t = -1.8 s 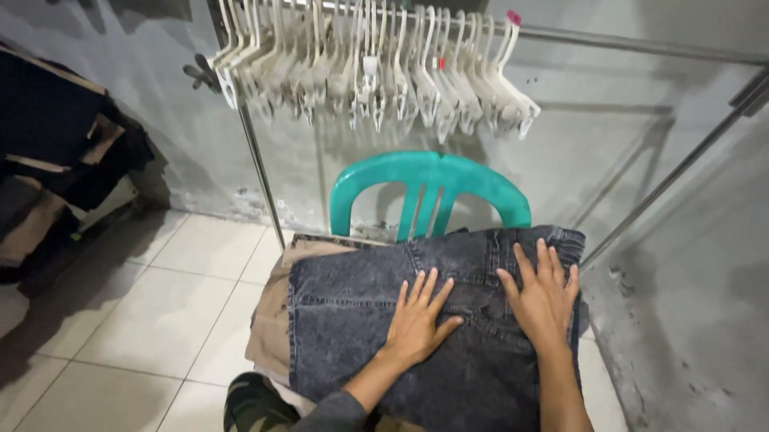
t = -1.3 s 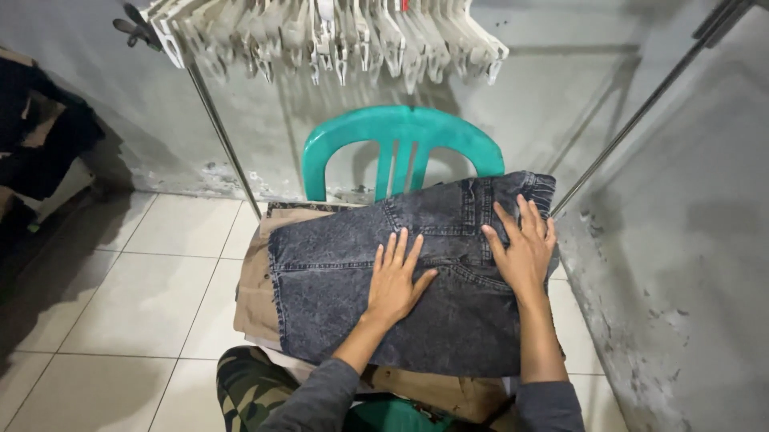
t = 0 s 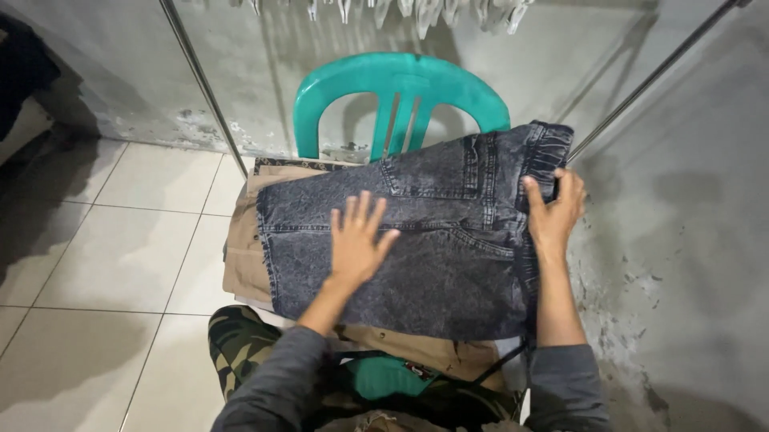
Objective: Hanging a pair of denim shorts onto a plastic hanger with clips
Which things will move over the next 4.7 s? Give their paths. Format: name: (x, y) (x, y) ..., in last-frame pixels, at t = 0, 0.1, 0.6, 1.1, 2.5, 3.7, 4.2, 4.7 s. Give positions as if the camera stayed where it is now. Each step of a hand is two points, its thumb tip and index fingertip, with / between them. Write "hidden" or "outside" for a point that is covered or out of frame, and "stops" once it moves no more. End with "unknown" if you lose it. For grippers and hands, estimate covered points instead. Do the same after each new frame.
left hand: (398, 232)/(384, 199) (364, 218)/(348, 192) (276, 189)/(262, 186) (411, 201)/(401, 172) (342, 201)/(323, 181) (289, 263)/(252, 243) (292, 298)/(285, 302) (266, 306)/(275, 302)
right hand: (526, 179)/(553, 171) (531, 177)/(554, 173) (574, 171)/(590, 173) (413, 200)/(412, 171) (478, 171)/(501, 152) (548, 188)/(539, 174) (527, 222)/(552, 208) (531, 293)/(560, 236)

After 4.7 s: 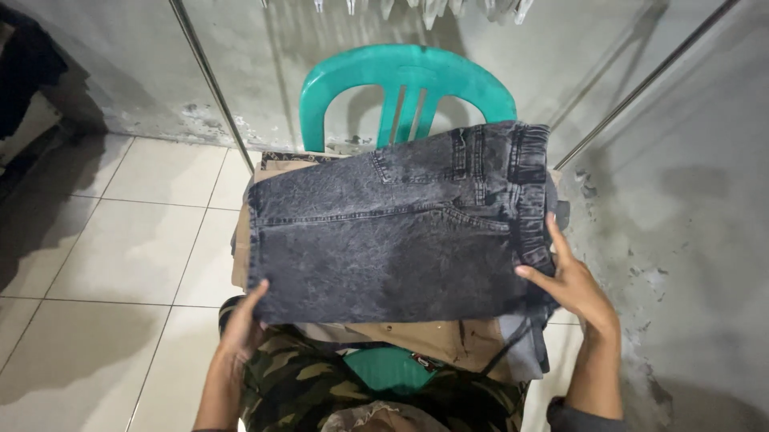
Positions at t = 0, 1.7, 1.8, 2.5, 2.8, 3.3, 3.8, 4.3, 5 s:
dark gray denim shorts: (406, 228) (390, 167) (392, 171) (393, 221) (393, 221) (393, 221) (387, 220) (386, 222) (381, 222)
left hand: (266, 284)/(274, 282) outside (15, 192)/(41, 126) (434, 232)/(414, 187) (405, 228)/(386, 188) (327, 209)/(308, 187) (323, 209)/(306, 187) (323, 214)/(306, 191) (455, 230)/(438, 192)
right hand: (522, 266)/(550, 213) (660, 131)/(660, 121) (694, 131)/(692, 107) (487, 176)/(492, 159) (499, 176)/(514, 162) (499, 181)/(507, 164) (489, 171)/(504, 163) (501, 166)/(506, 165) (507, 178)/(506, 173)

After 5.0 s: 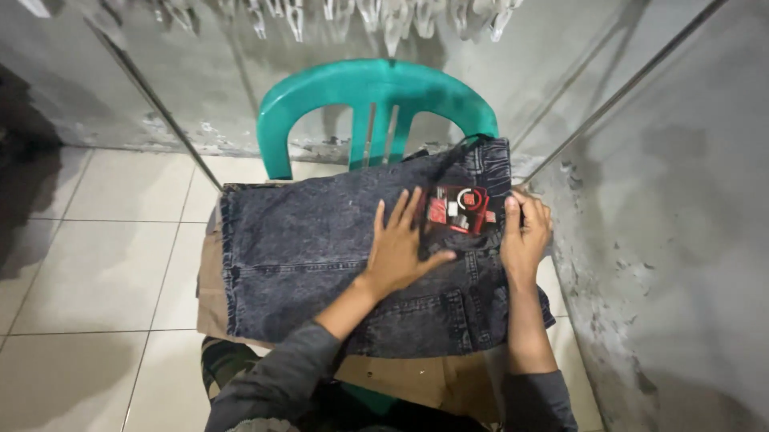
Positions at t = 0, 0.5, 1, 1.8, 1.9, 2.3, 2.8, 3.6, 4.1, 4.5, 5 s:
dark gray denim shorts: (373, 252) (373, 259) (376, 256) (387, 257) (387, 257) (387, 257) (387, 257) (387, 257) (387, 257) (387, 257) (391, 250)
left hand: (454, 261)/(434, 216) (398, 204)/(390, 184) (380, 205)/(372, 187) (377, 212)/(369, 193) (376, 216)/(367, 196) (444, 314)/(444, 304) (455, 337)/(470, 310) (455, 331)/(463, 296) (416, 259)/(392, 216) (415, 249)/(405, 215) (262, 188)/(242, 172)
right hand: (510, 201)/(507, 193) (502, 204)/(509, 202) (506, 201)/(512, 203) (426, 262)/(434, 240) (415, 285)/(412, 264) (450, 274)/(456, 271) (441, 250)/(454, 259) (428, 236)/(438, 244) (438, 286)/(434, 269) (442, 218)/(449, 186) (495, 158)/(518, 157)

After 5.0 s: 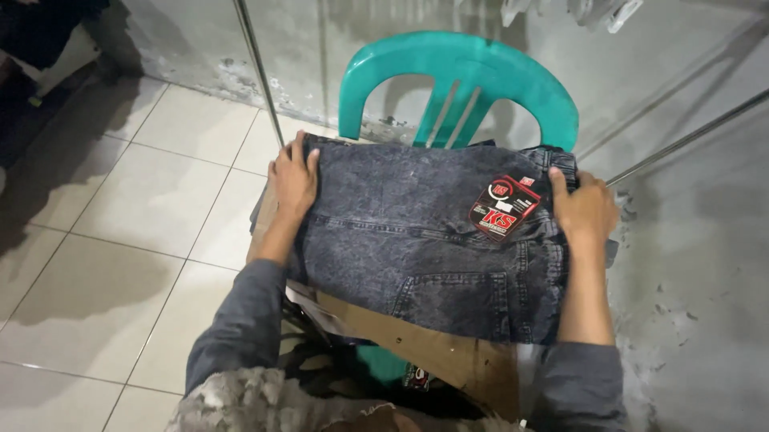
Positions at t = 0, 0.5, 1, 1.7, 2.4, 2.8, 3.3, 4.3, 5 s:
dark gray denim shorts: (430, 238) (430, 236) (438, 236) (435, 232) (428, 226) (434, 227) (436, 224) stops
left hand: (318, 153)/(302, 133) (314, 146)/(299, 133) (309, 143)/(294, 138) (302, 120)/(288, 106) (492, 255)/(493, 208) (420, 204)/(404, 173) (488, 311)/(492, 260) (438, 317)/(449, 273) (492, 304)/(488, 301)
right hand: (555, 170)/(578, 174) (561, 167)/(576, 172) (568, 166)/(580, 173) (578, 167)/(586, 173) stops

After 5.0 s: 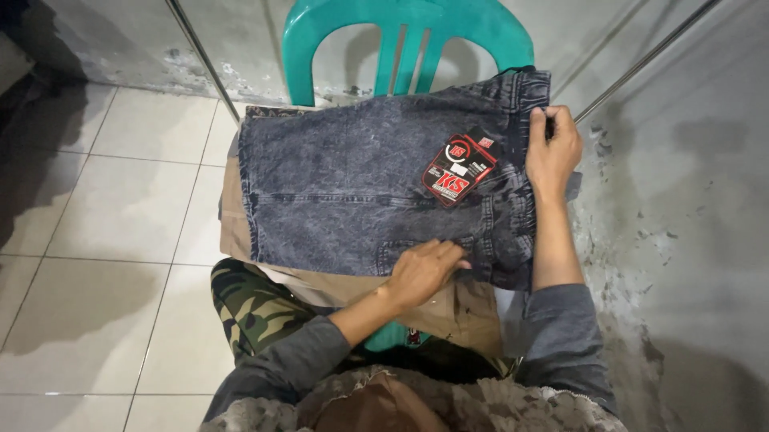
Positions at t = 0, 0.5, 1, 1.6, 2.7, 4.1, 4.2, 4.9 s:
dark gray denim shorts: (394, 190) (394, 194) (397, 192) (415, 229) (418, 234) (396, 202) stops
left hand: (462, 263)/(459, 261) (455, 292)/(440, 281) (429, 218)/(425, 198) (289, 162)/(310, 137) (322, 183)/(315, 143) (370, 174)/(353, 142) stops
right hand: (535, 112)/(542, 115) (521, 113)/(534, 118) (517, 132)/(534, 125) (586, 186)/(622, 173) (586, 193)/(575, 192) (458, 126)/(476, 111) (441, 126)/(461, 112) (415, 132)/(416, 130)

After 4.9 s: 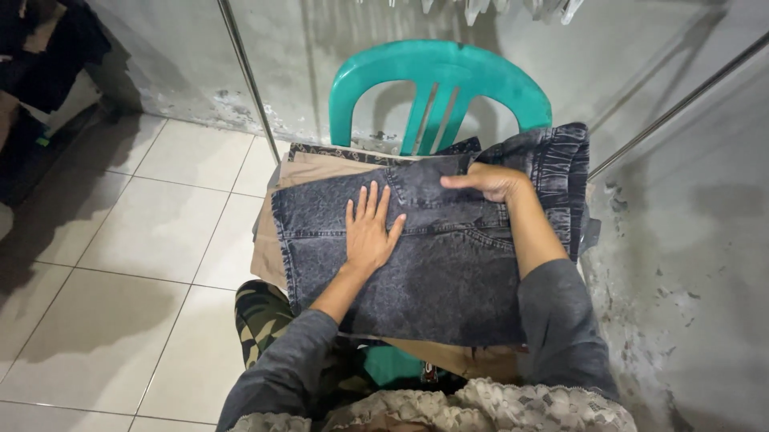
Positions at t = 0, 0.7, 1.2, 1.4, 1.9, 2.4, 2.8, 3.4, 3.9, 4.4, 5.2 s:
dark gray denim shorts: (430, 242) (430, 242) (430, 242) (430, 242) (430, 242) (430, 242) (430, 242) (431, 240) (431, 239) (446, 250) (462, 213)
left hand: (403, 217)/(388, 189) (404, 221)/(390, 188) (468, 255)/(458, 209) (507, 275)/(512, 232) (505, 283)/(490, 272) (503, 309)/(479, 283) (516, 274)/(525, 236) (513, 268)/(515, 224) (511, 270)/(512, 225) (511, 239)/(503, 181) (417, 151)/(407, 110)
right hand: (448, 179)/(449, 177) (406, 230)/(406, 193) (504, 174)/(513, 155) (504, 174)/(514, 155) (501, 177)/(512, 162) (503, 177)/(513, 164) (510, 175)/(518, 164) (546, 227)/(585, 208) (551, 247)/(580, 231) (522, 263)/(544, 234) (624, 323)/(651, 294)

